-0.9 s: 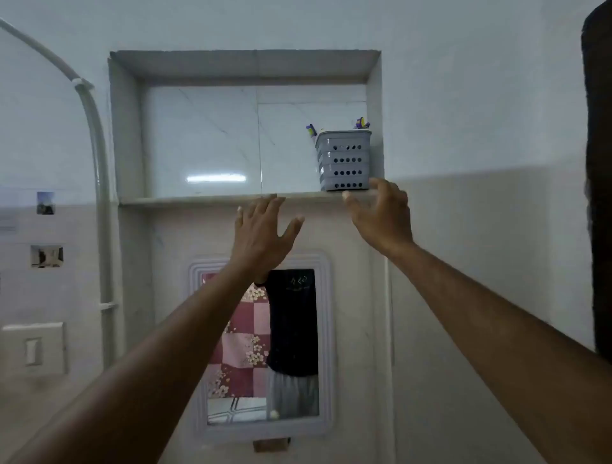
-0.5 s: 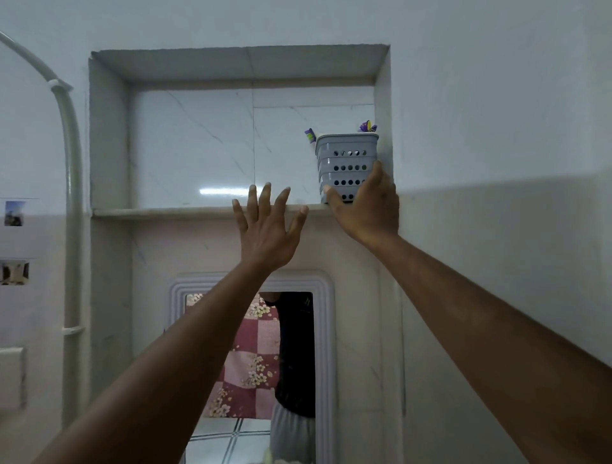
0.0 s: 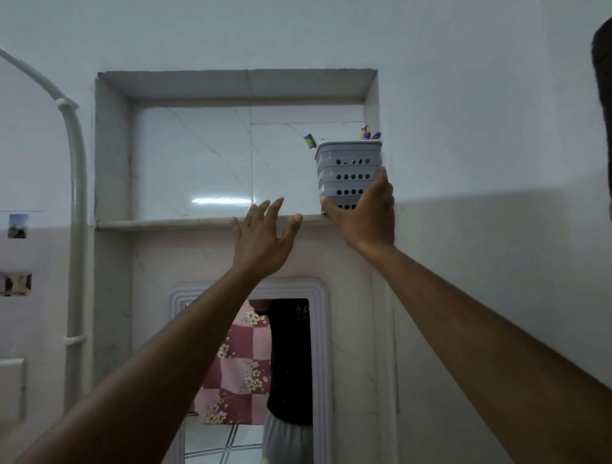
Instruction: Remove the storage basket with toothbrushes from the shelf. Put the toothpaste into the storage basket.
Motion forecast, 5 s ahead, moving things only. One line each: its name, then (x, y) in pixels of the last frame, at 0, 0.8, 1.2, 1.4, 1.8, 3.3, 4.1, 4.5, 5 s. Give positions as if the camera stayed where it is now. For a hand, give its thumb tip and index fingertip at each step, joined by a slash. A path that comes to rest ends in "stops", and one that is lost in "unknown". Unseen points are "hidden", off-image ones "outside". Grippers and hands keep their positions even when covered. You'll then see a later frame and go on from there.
gray perforated toothbrush basket: (349, 177) outside outside outside outside outside outside outside outside
left hand: (297, 215)/(279, 197) outside/(251, 446) outside outside outside outside outside outside outside
right hand: (322, 198)/(383, 169) outside/(374, 441) outside outside outside outside outside outside outside

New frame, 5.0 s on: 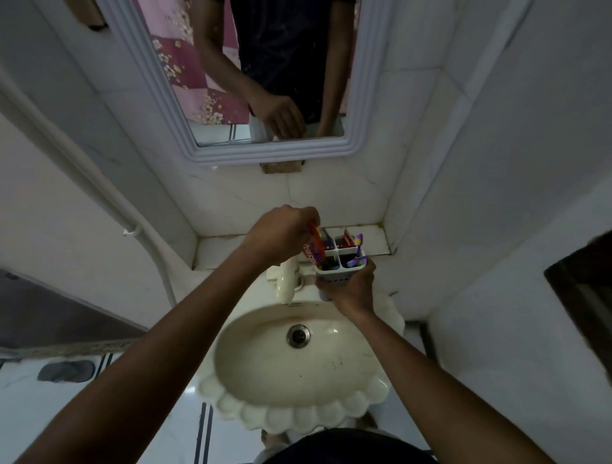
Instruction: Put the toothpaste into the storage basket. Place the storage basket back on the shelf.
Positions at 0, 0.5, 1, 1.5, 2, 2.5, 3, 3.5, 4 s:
gray perforated toothbrush basket: (339, 264) (341, 265) (341, 259) (356, 209) outside hidden hidden hidden hidden
red and purple toothpaste tube with white cap: (346, 239) (348, 238) (347, 232) (366, 165) outside hidden hidden hidden hidden
orange-red toothpaste tube with red cap: (315, 245) (330, 254) (329, 242) (342, 171) outside hidden hidden hidden hidden
left hand: (309, 232)/(315, 221) (320, 237)/(327, 228) (306, 224)/(298, 218) (287, 182)/(272, 164) outside unknown
right hand: (312, 282)/(355, 260) (316, 281)/(357, 258) (316, 268)/(359, 244) (330, 203)/(386, 178) outside unknown

